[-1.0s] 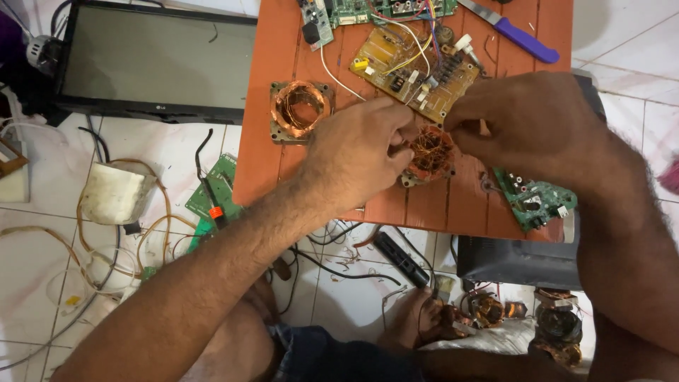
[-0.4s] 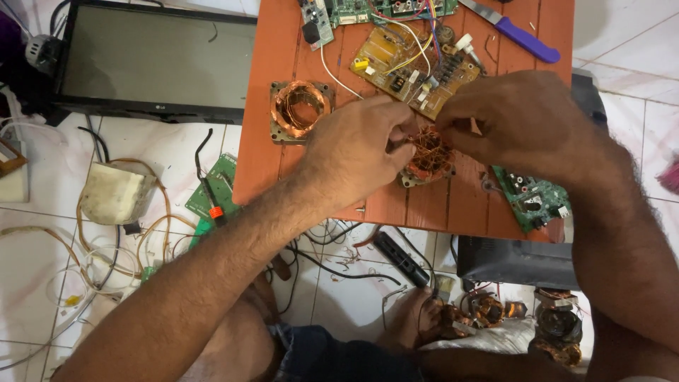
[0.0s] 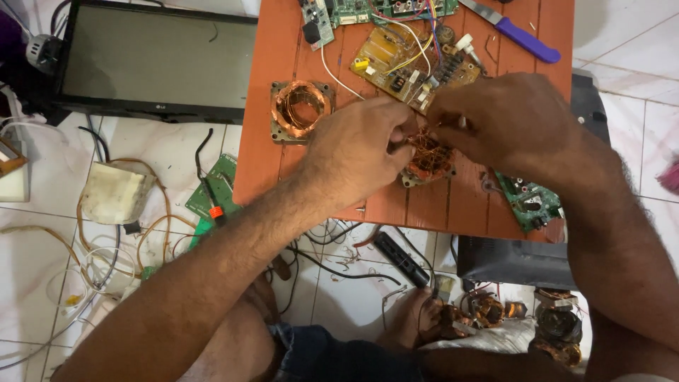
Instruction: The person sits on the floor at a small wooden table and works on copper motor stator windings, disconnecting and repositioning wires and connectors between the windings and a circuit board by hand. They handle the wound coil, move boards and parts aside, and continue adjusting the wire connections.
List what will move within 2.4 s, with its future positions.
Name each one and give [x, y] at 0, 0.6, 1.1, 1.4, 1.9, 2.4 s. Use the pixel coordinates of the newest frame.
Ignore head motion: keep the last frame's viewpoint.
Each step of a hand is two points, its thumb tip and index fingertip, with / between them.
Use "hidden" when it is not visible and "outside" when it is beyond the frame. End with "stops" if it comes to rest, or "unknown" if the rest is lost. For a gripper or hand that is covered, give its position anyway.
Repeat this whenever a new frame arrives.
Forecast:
right hand: [450, 130]/[438, 121] [453, 126]/[454, 122] [453, 128]/[451, 124] [458, 133]/[453, 126] [454, 137]/[449, 127] [449, 138]/[447, 124]

